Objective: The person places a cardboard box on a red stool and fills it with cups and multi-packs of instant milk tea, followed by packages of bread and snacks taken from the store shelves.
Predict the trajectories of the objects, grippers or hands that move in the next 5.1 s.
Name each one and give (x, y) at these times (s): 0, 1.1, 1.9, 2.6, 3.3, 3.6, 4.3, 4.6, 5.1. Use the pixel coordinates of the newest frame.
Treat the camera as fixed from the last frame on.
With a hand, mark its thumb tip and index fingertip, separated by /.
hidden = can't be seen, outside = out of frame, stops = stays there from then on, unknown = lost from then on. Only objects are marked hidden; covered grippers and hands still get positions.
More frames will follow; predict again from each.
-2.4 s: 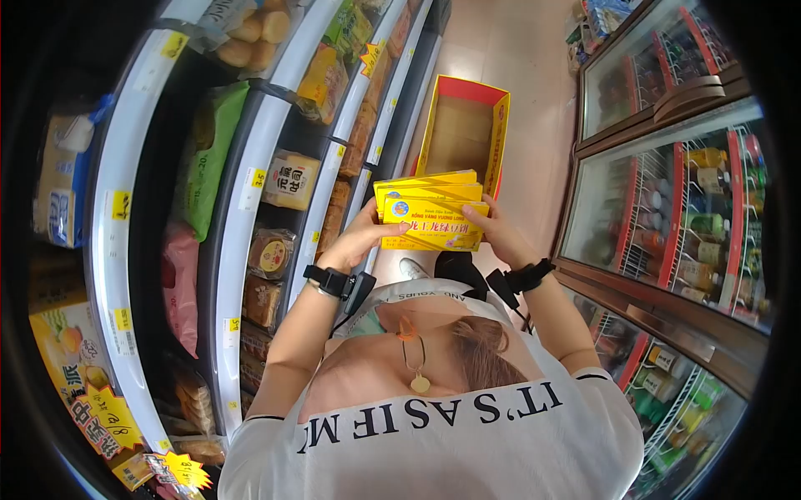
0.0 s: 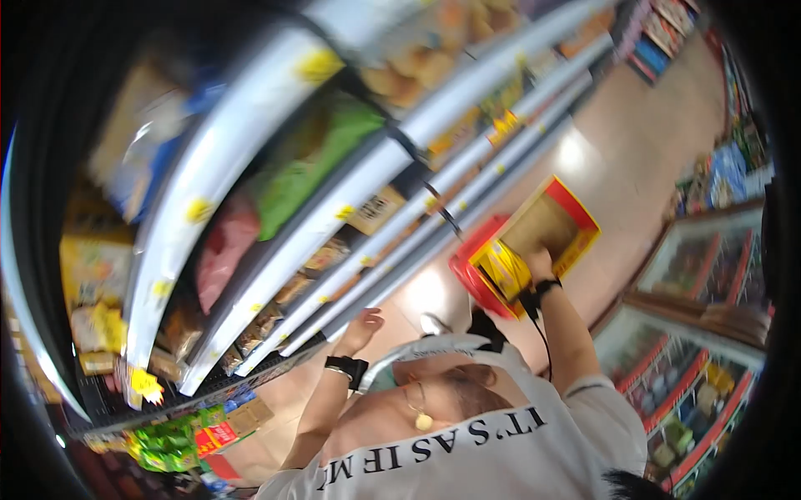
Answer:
bunch of blue-and-white toast packs: (140, 147) (130, 144) (144, 122) (114, 128) (409, 279) (481, 284) (543, 243) (541, 232) (539, 222)
left hand: (382, 321)/(377, 312) (121, 257)/(75, 230) (128, 199)/(110, 169) (111, 206)/(68, 178) (385, 352)/(359, 258) (459, 304)/(456, 253) (460, 252)/(458, 243) (435, 258)/(430, 255) (425, 279)/(420, 276)
right hand: (524, 252)/(524, 250) (126, 74)/(188, 30) (108, 86)/(166, 63) (62, 92)/(114, 56) (476, 249)/(443, 233) (521, 278)/(496, 262) (555, 242)/(549, 240) (551, 231)/(546, 234) (547, 225)/(540, 228)

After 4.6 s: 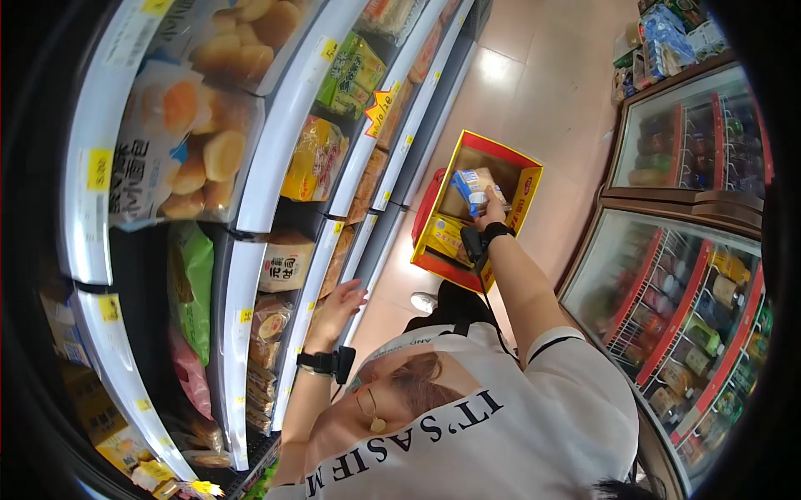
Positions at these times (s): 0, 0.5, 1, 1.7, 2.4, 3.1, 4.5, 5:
bunch of blue-and-white toast packs: (478, 190) (474, 178) (466, 180) (468, 174) stops
pair of blue-and-white toast packs: (63, 325) (63, 325) (63, 325) (63, 325) (63, 325) (64, 325) (69, 348) (75, 354)
left hand: (361, 291)/(361, 283) (368, 305)/(366, 299) (371, 307)/(368, 300) (335, 330)/(331, 300) (170, 485)/(132, 481) (189, 456)/(130, 459) stops
right hand: (488, 185)/(485, 188) (483, 178)/(478, 182) (472, 185)/(461, 193) (468, 212)/(468, 209) unknown

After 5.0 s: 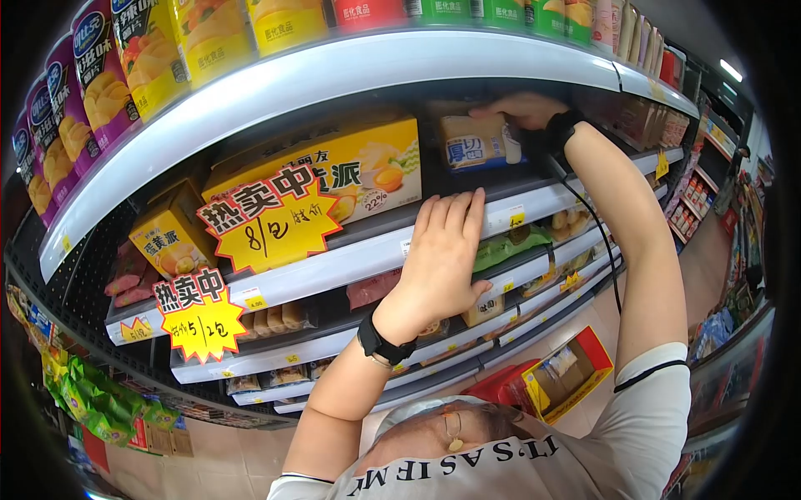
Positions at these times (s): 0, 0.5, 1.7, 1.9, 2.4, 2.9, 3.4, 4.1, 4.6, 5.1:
pair of blue-and-white toast packs: (479, 140) (478, 145) (607, 227) (630, 259) (608, 332) (583, 357) (584, 360) (578, 363) stops
left hand: (487, 278)/(484, 192) (494, 266)/(486, 194) (597, 261)/(579, 252) (621, 279)/(609, 272) (604, 321)/(598, 319) (577, 344)/(572, 342) (525, 363)/(522, 360) (502, 379)/(497, 375) (522, 353)/(521, 346) (564, 271)/(564, 240)
right hand: (473, 115)/(475, 116) (476, 119)/(472, 122) (640, 237)/(627, 222) (651, 277)/(643, 264) (616, 344)/(607, 341) (583, 363)/(575, 363) (581, 365)/(578, 371) (582, 370)/(574, 373) (573, 358)/(564, 365) (621, 223)/(611, 218)

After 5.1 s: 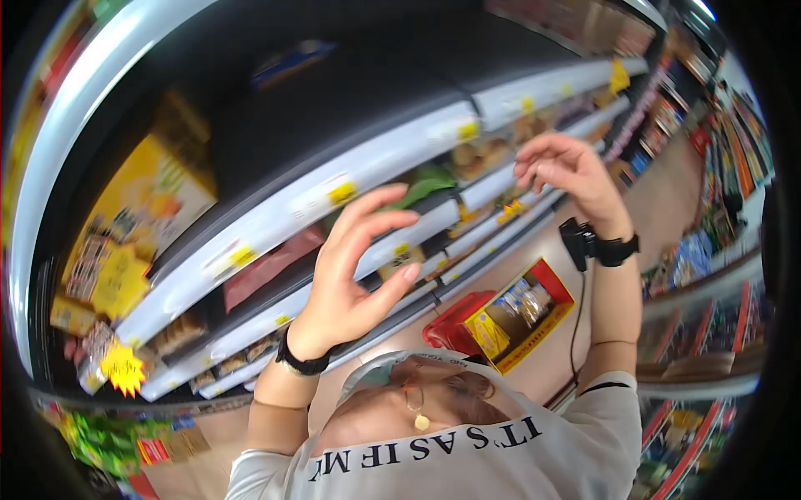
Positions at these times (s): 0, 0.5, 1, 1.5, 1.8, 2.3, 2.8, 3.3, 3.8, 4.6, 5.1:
single blue-and-white toast pack: (292, 62) (292, 62) (290, 61) (341, 76) (484, 157) (518, 286) (533, 300) (528, 295) stops
left hand: (416, 269)/(411, 221) (301, 258)/(280, 202) (298, 267)/(284, 222) (326, 242)/(384, 206) (324, 192)/(452, 193) (492, 254)/(506, 262) (467, 286)/(464, 287) (386, 323)/(384, 325) (375, 338)/(371, 341) (414, 325)/(412, 327) (416, 339)/(414, 341)
right hand: (538, 169)/(522, 159) (292, 72)/(291, 45) (329, 48)/(334, 40) (410, 37)/(419, 56) (577, 190)/(575, 181) (565, 297)/(556, 279) (544, 302)/(540, 298) (538, 290)/(539, 290) (531, 295)/(532, 300) (496, 334)/(504, 328) (486, 339)/(501, 334)

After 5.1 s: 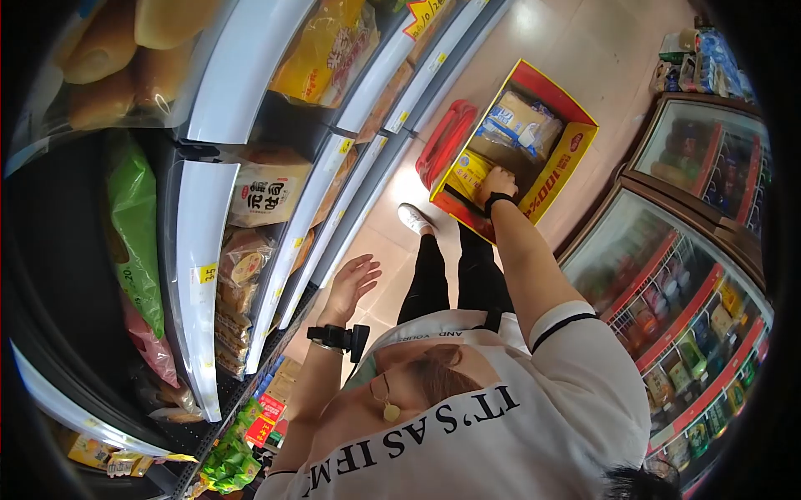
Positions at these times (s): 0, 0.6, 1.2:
stack of yellow packets: (469, 176) (473, 178) (507, 186)
left hand: (366, 264)/(371, 257) (365, 270)/(370, 261) (351, 254)/(357, 241)
right hand: (482, 185)/(500, 172) (483, 196)/(492, 186) (524, 188)/(528, 185)

